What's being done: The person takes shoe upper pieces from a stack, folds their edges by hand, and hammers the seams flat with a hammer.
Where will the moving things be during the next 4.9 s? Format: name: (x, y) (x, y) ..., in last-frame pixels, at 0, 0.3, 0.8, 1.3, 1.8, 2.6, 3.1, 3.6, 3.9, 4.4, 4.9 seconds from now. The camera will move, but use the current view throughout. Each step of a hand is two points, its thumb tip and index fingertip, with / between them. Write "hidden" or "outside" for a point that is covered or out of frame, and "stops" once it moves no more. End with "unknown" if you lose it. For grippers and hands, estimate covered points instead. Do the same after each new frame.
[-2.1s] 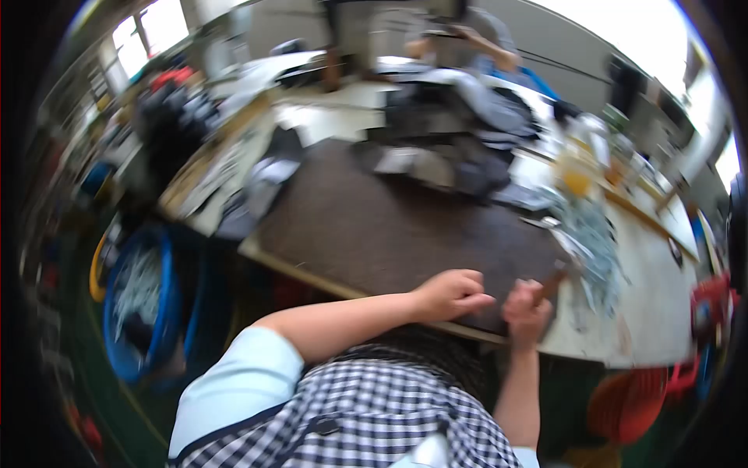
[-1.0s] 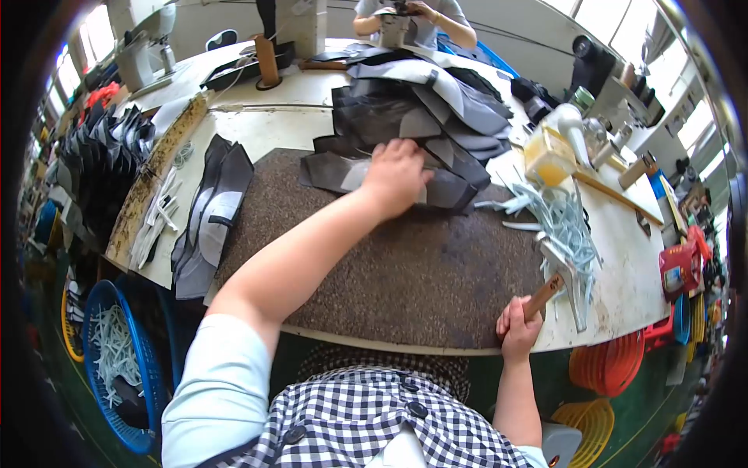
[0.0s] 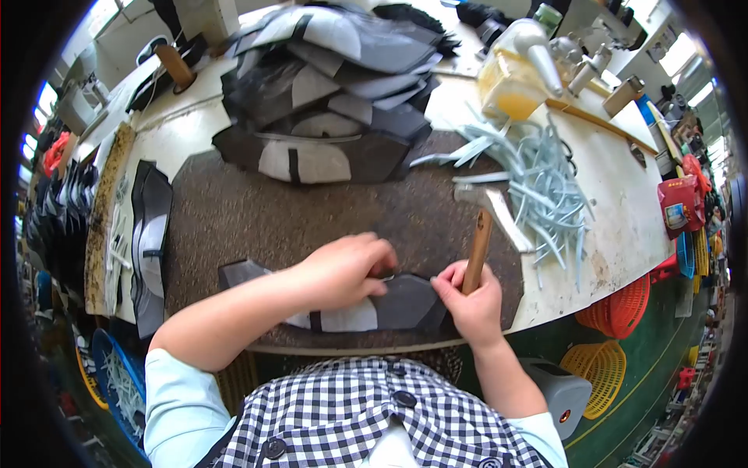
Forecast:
hammer with wooden handle: (482, 232) (470, 296) (458, 314) (462, 308) (452, 301) (443, 300) (435, 297) (418, 311) (419, 307) (453, 287) (438, 295)
black and grey shoe upper piece: (327, 307) (330, 309) (321, 313) (320, 312) (322, 319) (330, 316) (331, 322) (336, 324) (351, 336) (387, 313) (384, 315)
left hand: (385, 289)/(386, 268) (390, 283)/(394, 262) (398, 273)/(399, 269) (393, 275)/(399, 271) (386, 280)/(395, 269) (373, 295)/(384, 281) (355, 305)/(357, 298) (333, 320)/(333, 309) (342, 305)/(336, 295) (366, 291)/(361, 283) (359, 307)/(370, 283)
right hand: (435, 282)/(456, 286) (473, 317)/(481, 292) (455, 346)/(467, 337) (463, 338)/(474, 326) (454, 332)/(470, 325) (444, 328)/(456, 319) (437, 334)/(449, 319) (422, 343)/(428, 329) (430, 333)/(433, 324) (455, 322)/(464, 319) (440, 326)/(448, 310)

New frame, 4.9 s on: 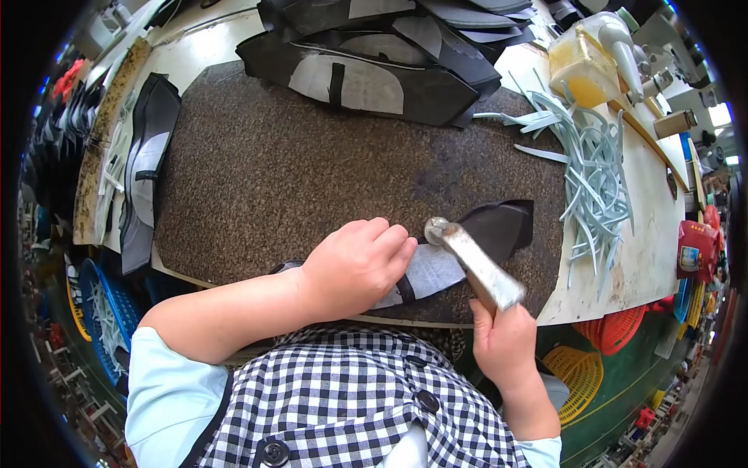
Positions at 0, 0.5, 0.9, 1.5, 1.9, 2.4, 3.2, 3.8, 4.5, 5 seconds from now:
hammer with wooden handle: (479, 273) (466, 284) (453, 281) (442, 290) (420, 292) (408, 280) (457, 288) (430, 283) (421, 270) (418, 270)
black and grey shoe upper piece: (403, 278) (398, 281) (390, 280) (384, 282) (376, 281) (373, 287) (458, 254) (443, 259) (428, 260) (427, 259)
left hand: (389, 271)/(408, 244) (379, 269)/(389, 256) (359, 263)/(365, 247) (336, 289)/(334, 278) (325, 278)/(332, 262) (304, 297)/(315, 282) (367, 272)/(366, 263) (328, 279)/(340, 260) (330, 270)/(326, 263) (329, 277)/(326, 268)
right hand: (474, 309)/(486, 293) (456, 318)/(472, 299) (446, 319)/(459, 300) (433, 323)/(449, 304) (425, 331)/(433, 313) (421, 318)/(427, 300) (454, 323)/(469, 309) (436, 319)/(449, 305) (430, 310)/(444, 298) (430, 310)/(439, 297)

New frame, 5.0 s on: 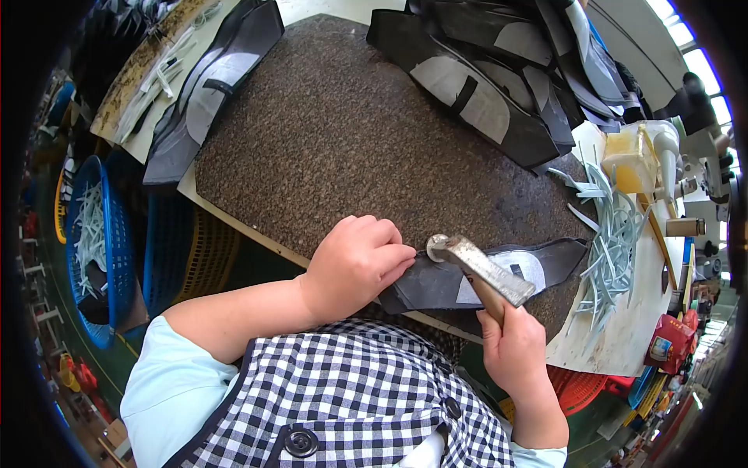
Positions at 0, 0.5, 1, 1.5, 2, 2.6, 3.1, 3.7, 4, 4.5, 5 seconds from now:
hammer with wooden handle: (484, 281) (483, 285) (586, 284) (582, 283) (592, 280) (562, 273) (520, 321) (517, 326) (529, 322) (527, 309) (529, 304)
black and grey shoe upper piece: (508, 273) (510, 275) (454, 262) (208, 83) (216, 75) stops
black and grey shoe upper piece: (465, 95) (465, 95) (465, 95) (465, 95) (465, 98) (394, 269) (389, 262) (386, 266) (390, 261) (388, 260) (393, 268)
left hand: (405, 265)/(409, 255) (406, 263)/(405, 256) (457, 299)/(483, 242) (233, 95)/(203, 63) (515, 130)/(518, 103) (485, 285)/(485, 265) (494, 260)/(494, 255) (495, 260)/(495, 256) (492, 260)/(498, 261) (486, 260)/(495, 257) (477, 269)/(487, 260)
right hand: (482, 319)/(497, 308) (482, 319)/(490, 307) (563, 309)/(545, 309) (565, 301)/(546, 304) (569, 305)/(549, 306) (509, 301)/(526, 300) (505, 354)/(512, 348) (499, 357)/(512, 350) (519, 355)/(528, 350) (521, 342)/(533, 341) (523, 337)/(534, 332)

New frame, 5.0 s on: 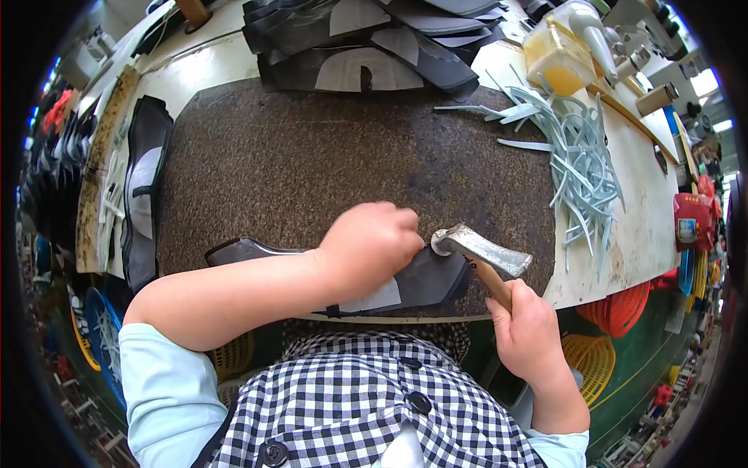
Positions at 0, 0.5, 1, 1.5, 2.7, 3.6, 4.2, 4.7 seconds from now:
hammer with wooden handle: (485, 267) (488, 268) (476, 273) (450, 281) (471, 266) (456, 252) (428, 245) (477, 257)
black and grey shoe upper piece: (339, 284) (340, 289) (334, 294) (339, 309) (402, 267) (399, 264) (394, 265) (463, 256)
left hand: (407, 257)/(416, 242) (400, 275)/(406, 260) (386, 286)/(384, 279) (349, 283)/(350, 274) (395, 240)/(394, 235) (359, 263)/(362, 255) (330, 268)/(332, 260) (403, 252)/(408, 242)
right hand: (490, 304)/(504, 294) (487, 299)/(497, 287) (474, 307)/(486, 299) (457, 320)/(466, 303) (470, 300)/(485, 285) (458, 296)/(466, 284) (437, 289)/(448, 276) (481, 299)/(495, 290)

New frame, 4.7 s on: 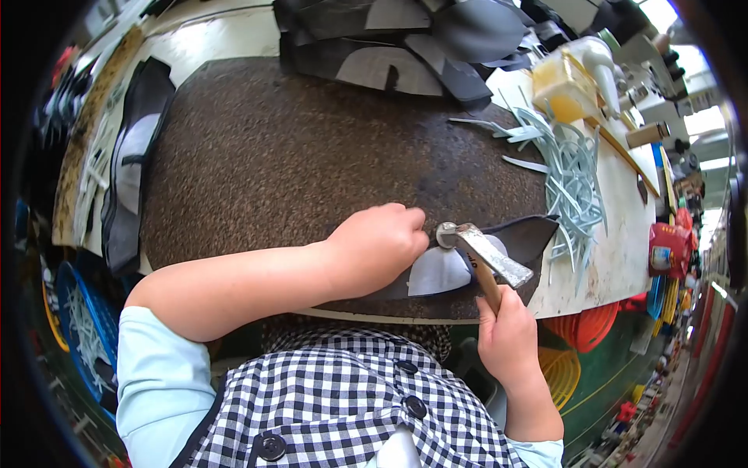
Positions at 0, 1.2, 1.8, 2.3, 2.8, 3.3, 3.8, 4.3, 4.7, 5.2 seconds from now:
hammer with wooden handle: (478, 264) (437, 273) (420, 266) (423, 267) (428, 265) (553, 241) (547, 230) (550, 225) (553, 225) (547, 222)
black and grey shoe upper piece: (465, 262) (463, 260) (456, 258) (451, 256) (448, 259) (446, 266) (107, 187) (129, 164) stops
left hand: (411, 254)/(416, 244) (346, 259)/(368, 244) (344, 255)/(346, 232) (339, 262)/(343, 247) (329, 286)/(340, 259) (388, 276)/(390, 254) (141, 204)/(88, 172) (238, 27)/outside outside outside
right hand: (480, 304)/(493, 296) (449, 309)/(466, 297) (435, 305)/(449, 291) (434, 304)/(445, 290) (430, 304)/(442, 279) (521, 272)/(512, 274) (530, 251)/(512, 257) stops

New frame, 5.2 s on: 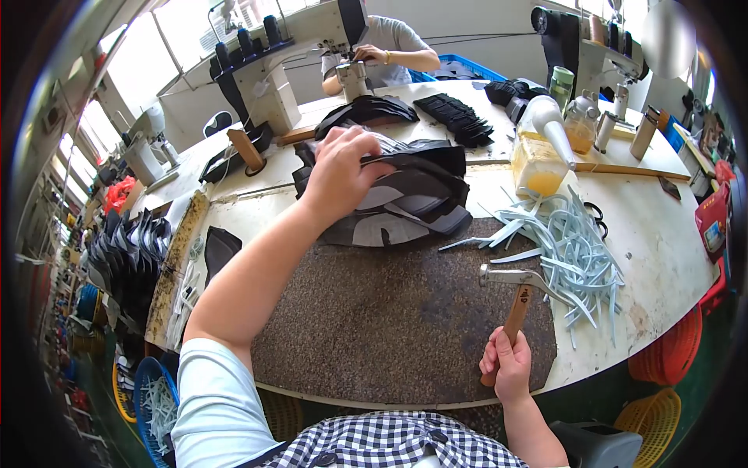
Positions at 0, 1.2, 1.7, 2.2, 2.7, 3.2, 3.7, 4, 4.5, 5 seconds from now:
hammer with wooden handle: (520, 303) (477, 303) (468, 269) (466, 332) (496, 369) (480, 378) (479, 374) (475, 371) (479, 365) (471, 374)
black and grey shoe upper piece: (380, 154) (376, 330) (398, 288) stops
black and grey shoe upper piece: (386, 161) (370, 346) (176, 297) (348, 362) (368, 394) (365, 392) (366, 395) (371, 392) (372, 391) (365, 388)
left hand: (389, 170)/(374, 152) (377, 360)/(372, 352) (110, 305)/(112, 299) (406, 379)/(411, 348) (429, 362)/(426, 354) (423, 358)/(428, 356) (422, 364)/(424, 358) (419, 371)/(417, 366) (417, 382)/(414, 376) (408, 381)/(409, 371)
right hand: (502, 333)/(494, 338) (448, 349)/(461, 336) (475, 297)/(480, 288) (443, 379)/(460, 360) (490, 393)/(493, 385) (480, 406)/(492, 392) (481, 401)/(490, 388) (479, 396)/(488, 383) (480, 390)/(484, 375) (470, 395)/(477, 379)

